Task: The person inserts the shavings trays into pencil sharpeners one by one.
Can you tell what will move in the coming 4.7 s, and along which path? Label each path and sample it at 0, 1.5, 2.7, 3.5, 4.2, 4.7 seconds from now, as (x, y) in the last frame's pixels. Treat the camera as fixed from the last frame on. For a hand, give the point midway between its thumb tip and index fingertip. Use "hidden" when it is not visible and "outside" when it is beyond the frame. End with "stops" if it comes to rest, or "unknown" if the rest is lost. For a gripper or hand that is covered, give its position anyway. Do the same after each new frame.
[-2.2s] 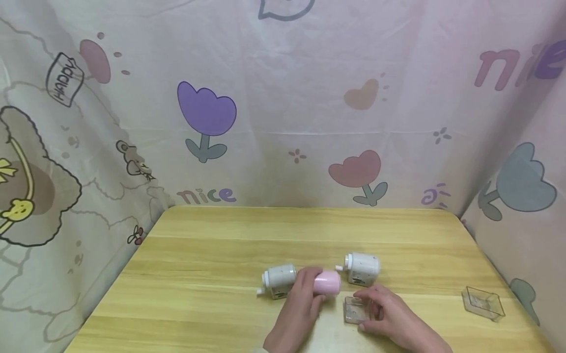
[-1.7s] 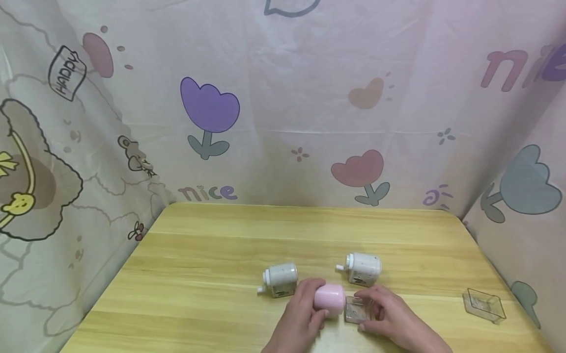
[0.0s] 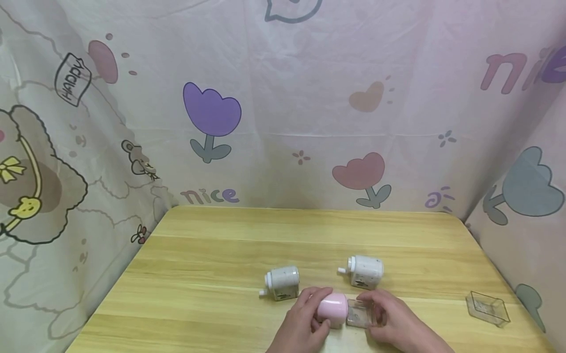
right hand: (359, 320) (353, 318) (347, 317) (346, 321) stops

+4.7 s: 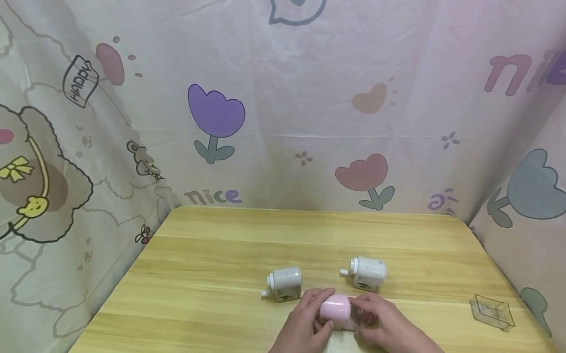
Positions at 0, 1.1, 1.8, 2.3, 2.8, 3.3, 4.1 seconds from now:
right hand: (346, 322) (341, 321) (340, 319) (337, 320) (336, 316) stops

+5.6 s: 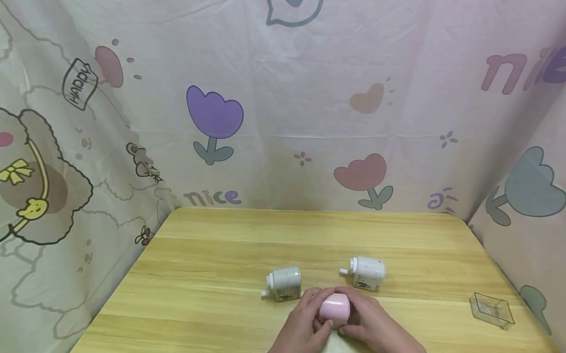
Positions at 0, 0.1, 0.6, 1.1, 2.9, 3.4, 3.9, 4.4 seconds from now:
pink pencil sharpener: (334, 309) (334, 309) (333, 306) (331, 293) (327, 278) stops
clear shavings tray: (492, 310) (492, 310) (492, 310) (492, 310) hidden hidden (463, 300) (423, 297)
left hand: (330, 311) (330, 311) (326, 308) (326, 294) (320, 309) stops
right hand: (328, 315) (328, 315) (332, 312) (365, 315) unknown

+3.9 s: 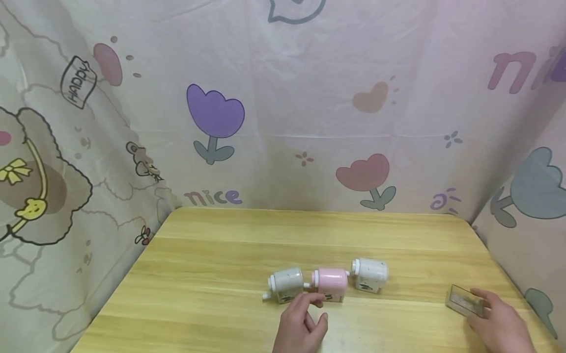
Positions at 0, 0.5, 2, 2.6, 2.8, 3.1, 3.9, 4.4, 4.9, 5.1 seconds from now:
white pencil sharpener: (371, 275) (371, 275) (371, 275) (371, 275) (371, 275) (371, 275) (378, 275) (380, 274) (381, 275) (385, 273)
clear shavings tray: (467, 303) (427, 300) (383, 315) stops
left hand: (321, 313) (321, 313) (323, 315) (344, 317) (358, 302) (358, 273) (362, 275) (367, 269) (366, 277) (370, 277)
right hand: (469, 309) (426, 303) (384, 323) stops

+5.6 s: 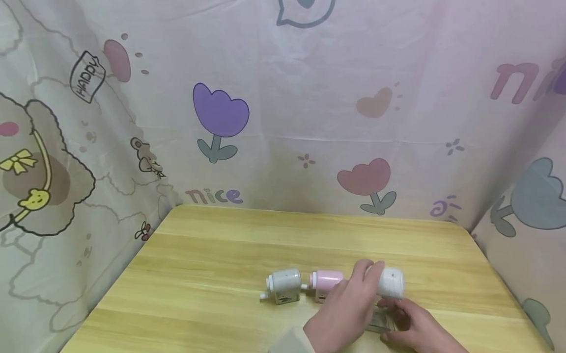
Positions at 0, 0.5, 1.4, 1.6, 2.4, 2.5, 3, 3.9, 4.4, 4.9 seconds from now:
white pencil sharpener: (388, 283) (375, 323) (345, 327) (345, 326) (341, 317) stops
left hand: (376, 284) (366, 321) (337, 327) (336, 326) (332, 314) stops
right hand: (377, 324) (378, 325) (377, 324) (376, 324) (376, 324) (376, 325) (376, 325) (375, 325) (370, 326) (366, 327)

